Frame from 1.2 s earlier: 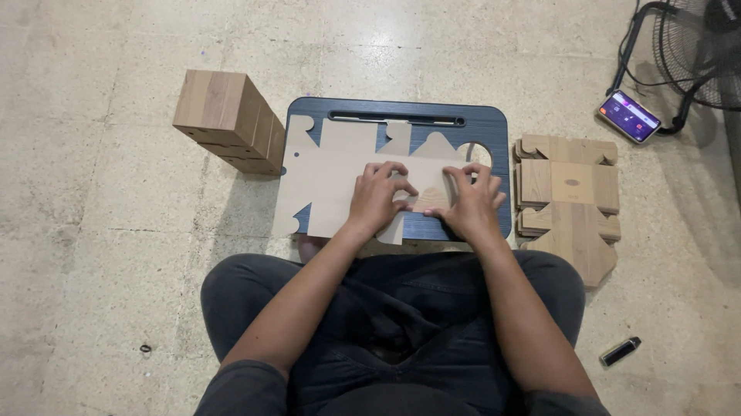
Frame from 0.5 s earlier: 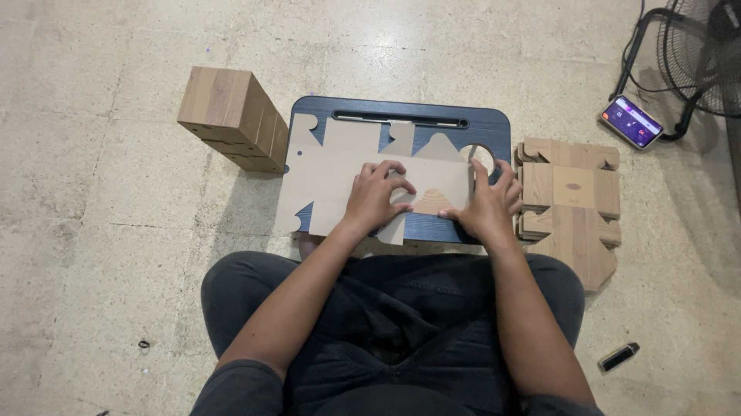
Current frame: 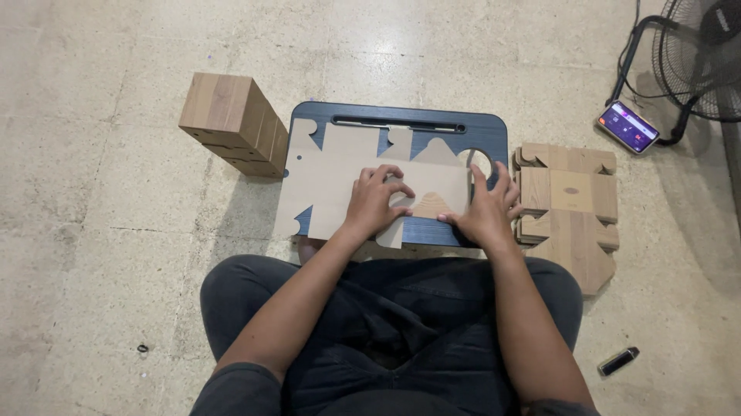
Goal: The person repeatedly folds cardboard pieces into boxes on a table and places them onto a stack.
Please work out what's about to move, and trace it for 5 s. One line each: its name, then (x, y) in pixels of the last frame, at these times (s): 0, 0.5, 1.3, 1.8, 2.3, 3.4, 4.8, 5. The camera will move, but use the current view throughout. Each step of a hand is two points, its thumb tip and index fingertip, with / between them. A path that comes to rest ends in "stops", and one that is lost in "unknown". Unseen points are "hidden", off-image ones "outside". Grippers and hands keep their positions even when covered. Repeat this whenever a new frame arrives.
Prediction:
flat die-cut cardboard box blank: (379, 187) (377, 189) (387, 187) (393, 196) (395, 192) (396, 193) (433, 198) (433, 199)
left hand: (409, 212)/(410, 197) (412, 211)/(412, 195) (381, 210)/(393, 190) (392, 213)/(397, 196) (402, 210)/(398, 189) (400, 216)/(399, 191) (377, 198)/(386, 180) (385, 195)/(380, 176)
right hand: (441, 222)/(473, 167) (447, 225)/(468, 177) (422, 237)/(407, 221) (416, 213)/(424, 212) (409, 222)/(428, 181) (416, 222)/(438, 174) (416, 225)/(415, 209) (405, 225)/(425, 182)

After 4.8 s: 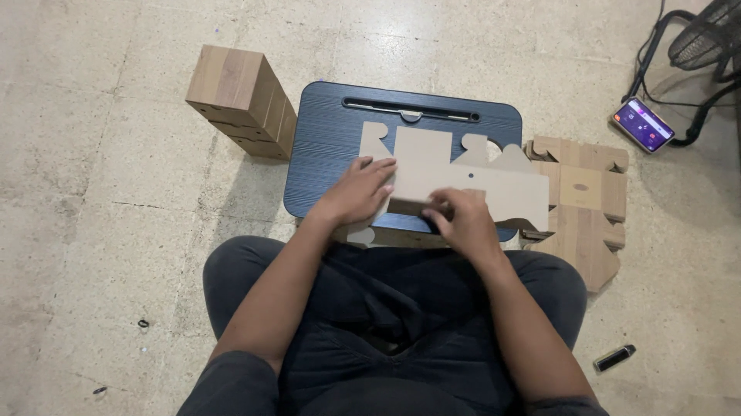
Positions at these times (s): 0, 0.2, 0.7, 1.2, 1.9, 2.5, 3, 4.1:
left hand: (392, 187)/(401, 168) (401, 184)/(395, 164) (393, 210)/(390, 159) (406, 213)/(395, 159) (349, 203)/(363, 184) (344, 203)/(366, 172) (358, 205)/(364, 173) (371, 183)/(363, 172)
right hand: (429, 216)/(430, 199) (418, 215)/(442, 172) (430, 216)/(446, 166) (416, 218)/(448, 163) (419, 227)/(435, 230) (363, 213)/(368, 192) (370, 211)/(379, 165) (384, 217)/(391, 163)

